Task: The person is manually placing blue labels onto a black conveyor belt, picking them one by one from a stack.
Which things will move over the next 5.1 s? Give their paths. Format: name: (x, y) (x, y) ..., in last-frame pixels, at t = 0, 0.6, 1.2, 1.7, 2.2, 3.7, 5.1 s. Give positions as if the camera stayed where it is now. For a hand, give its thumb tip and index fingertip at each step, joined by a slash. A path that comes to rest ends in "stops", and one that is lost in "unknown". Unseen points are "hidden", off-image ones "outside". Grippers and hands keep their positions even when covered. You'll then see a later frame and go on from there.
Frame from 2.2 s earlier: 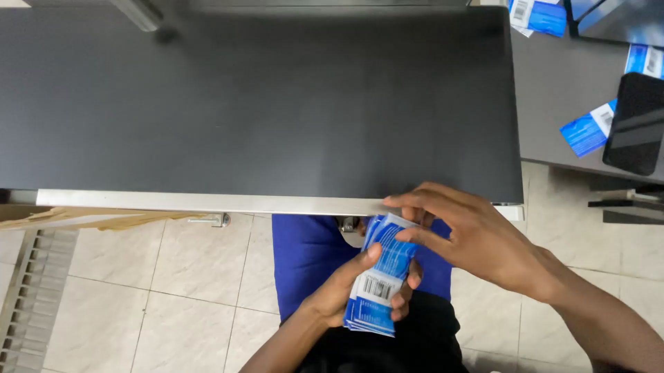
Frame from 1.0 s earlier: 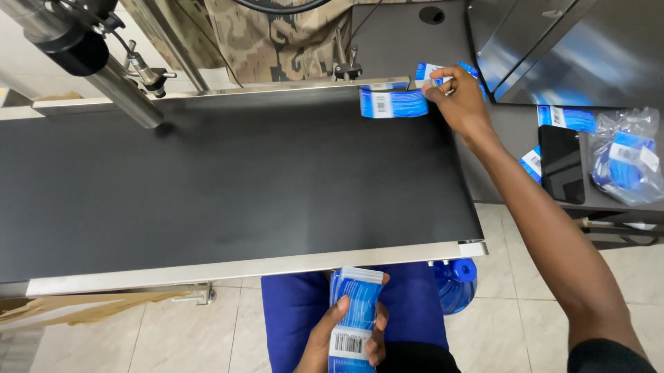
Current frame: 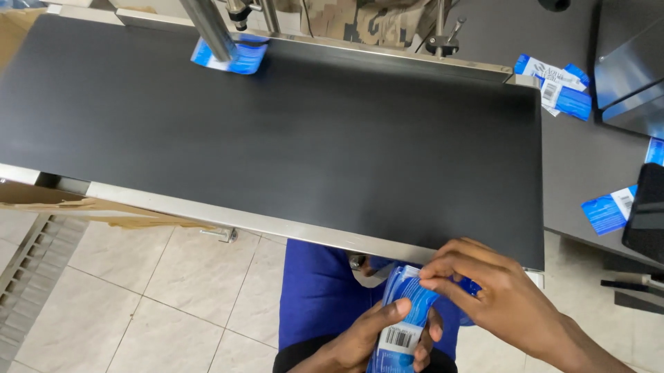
stack of blue labels: (400, 327) (393, 322) (388, 319) (399, 325) (396, 338) (392, 312) (394, 331)
blue barcode label: hidden (472, 159) (486, 96) (486, 96) (486, 96) hidden hidden
blue barcode label: hidden hidden hidden hidden (408, 313) (361, 78) (361, 78)
left hand: (410, 302)/(436, 333) (382, 280)/(437, 281) (372, 271)/(432, 277) (388, 279)/(431, 318) (391, 280)/(434, 320) (379, 266)/(421, 290) (382, 276)/(446, 303)
right hand: (429, 282)/(421, 280) (508, 133)/(510, 130) (542, 89)/(557, 77) (420, 279)/(414, 271) (430, 281)/(419, 271) (408, 281)/(403, 259) (424, 255)/(411, 262)

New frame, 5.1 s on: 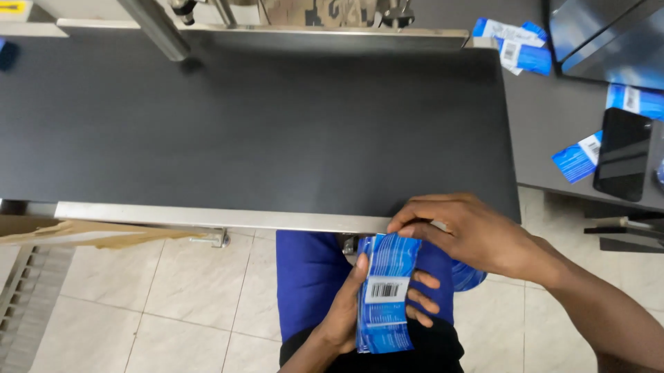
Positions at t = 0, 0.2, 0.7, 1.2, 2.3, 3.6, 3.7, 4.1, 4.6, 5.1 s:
stack of blue labels: (384, 305) (380, 305) (379, 298) (379, 287) (377, 296) (378, 287) (379, 291) (378, 296) stops
blue barcode label: (390, 280) (389, 263) (458, 71) (423, 58) (423, 58) hidden hidden hidden hidden hidden
blue barcode label: hidden hidden hidden hidden (404, 196) (316, 52) (316, 52) (316, 52) (316, 52) hidden
blue barcode label: hidden hidden hidden hidden hidden hidden hidden hidden (407, 188) (449, 55)
left hand: (365, 254)/(431, 271) (367, 258)/(414, 291) (364, 256)/(404, 272) (363, 250)/(407, 257) (362, 256)/(411, 247) (362, 249)/(403, 270) (362, 253)/(407, 280) (364, 257)/(412, 292) (366, 261)/(410, 250) (361, 261)/(407, 251)
right hand: (401, 227)/(391, 236) (408, 219)/(399, 222) (496, 52)/(492, 41) (487, 58)/(484, 58) (435, 167)/(430, 159) (385, 257)/(380, 238) (385, 251)/(373, 242) (386, 250)/(383, 250) (426, 159)/(418, 155) (484, 49)/(490, 31)

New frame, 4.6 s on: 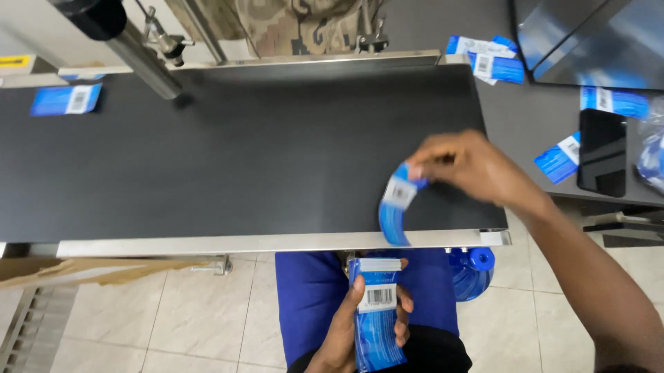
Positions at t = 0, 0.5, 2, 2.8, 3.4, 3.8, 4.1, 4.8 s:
stack of blue labels: (377, 313) (374, 311) (370, 316) (367, 312) (346, 299) (360, 346) outside (352, 321)
blue barcode label: (397, 202) (427, 74) (74, 98) hidden hidden hidden hidden hidden
blue barcode label: hidden hidden (365, 293) (424, 79) (184, 94) stops
left hand: (362, 277)/(405, 263) (358, 277)/(403, 264) (358, 277)/(404, 304) (351, 277)/(394, 257) (313, 285)/(347, 239) (308, 322)/(348, 282) (274, 333)/(347, 250) (353, 307)/(380, 312)
right hand: (411, 173)/(404, 170) (458, 67)/(462, 50) (380, 254)/(377, 255) (453, 69)/(457, 53) (404, 227)/(400, 216) (376, 335)/(370, 319) outside/(380, 367) (371, 280)/(363, 270)

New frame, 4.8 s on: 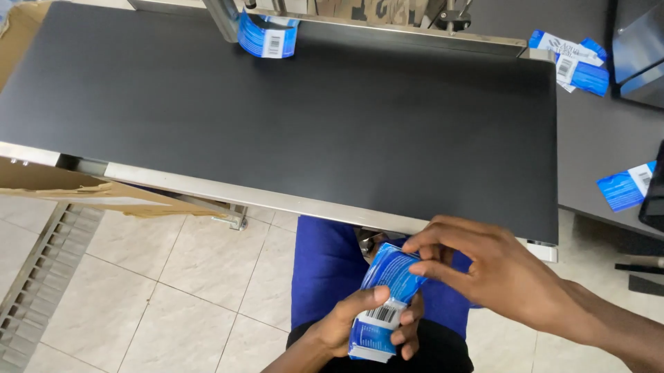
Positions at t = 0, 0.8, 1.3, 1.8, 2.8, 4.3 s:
stack of blue labels: (384, 304) (344, 286) (338, 287) (305, 296) (367, 314) (403, 286)
blue barcode label: (267, 39) (267, 39) (267, 39) (250, 32) (505, 166) (340, 46)
blue barcode label: hidden (517, 78) (485, 69) (485, 69) (485, 69) hidden
left hand: (388, 291)/(413, 302) (343, 274)/(390, 241) (335, 272)/(381, 241) (296, 284)/(346, 247) (357, 319)/(421, 289) (389, 252)/(431, 276)
right hand: (413, 268)/(405, 256) (554, 70)/(568, 59) (541, 62)/(558, 38) (245, 54)/(277, 55) (542, 178)/(535, 161) (426, 252)/(417, 234)

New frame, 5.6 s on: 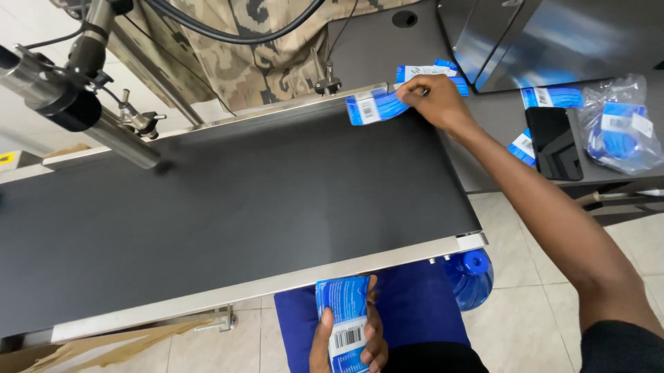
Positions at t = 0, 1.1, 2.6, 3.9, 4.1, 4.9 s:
stack of blue labels: (347, 326) (376, 335) (357, 339) (356, 343) (354, 343) (354, 338)
blue barcode label: (378, 107) (151, 165) hidden hidden hidden hidden
blue barcode label: hidden hidden hidden (364, 161) (380, 117) (286, 133)
left hand: (329, 310)/(374, 280) (361, 310)/(396, 315) (336, 318)/(384, 288) (341, 320)/(384, 290) (335, 318)/(380, 290) (335, 313)/(379, 284)
right hand: (402, 95)/(396, 96) (384, 289)/(385, 279) (399, 108)/(400, 92) (391, 137)/(395, 133) (406, 103)/(406, 92) (370, 188)/(364, 180)

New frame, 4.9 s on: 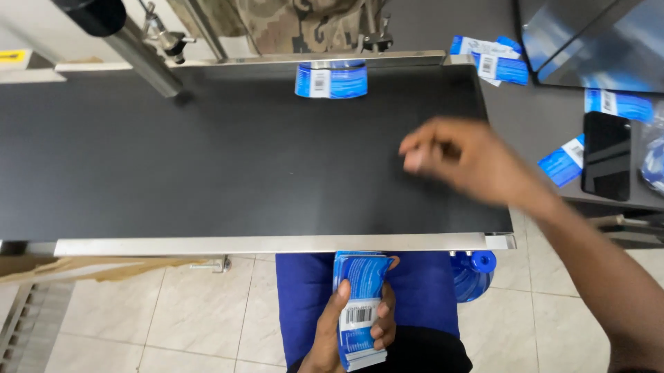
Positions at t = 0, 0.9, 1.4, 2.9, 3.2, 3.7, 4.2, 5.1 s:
blue barcode label: hidden (366, 292) (425, 98) (176, 92) (176, 92) (176, 92) hidden hidden
blue barcode label: hidden hidden hidden (361, 303) (367, 295) (370, 286) (431, 97) (318, 86)
left hand: (348, 282)/(395, 262) (355, 294)/(391, 300) (350, 290)/(397, 268) (352, 292)/(389, 285) (353, 295)/(393, 297) (353, 293)/(394, 292) (346, 289)/(394, 266) (352, 286)/(399, 264)
right hand: (409, 161)/(403, 152) (381, 258)/(372, 252) (454, 77)/(458, 69) (377, 268)/(368, 265) (387, 256)/(370, 252) (390, 254)/(386, 246) (455, 78)/(458, 65) (406, 185)/(394, 175)

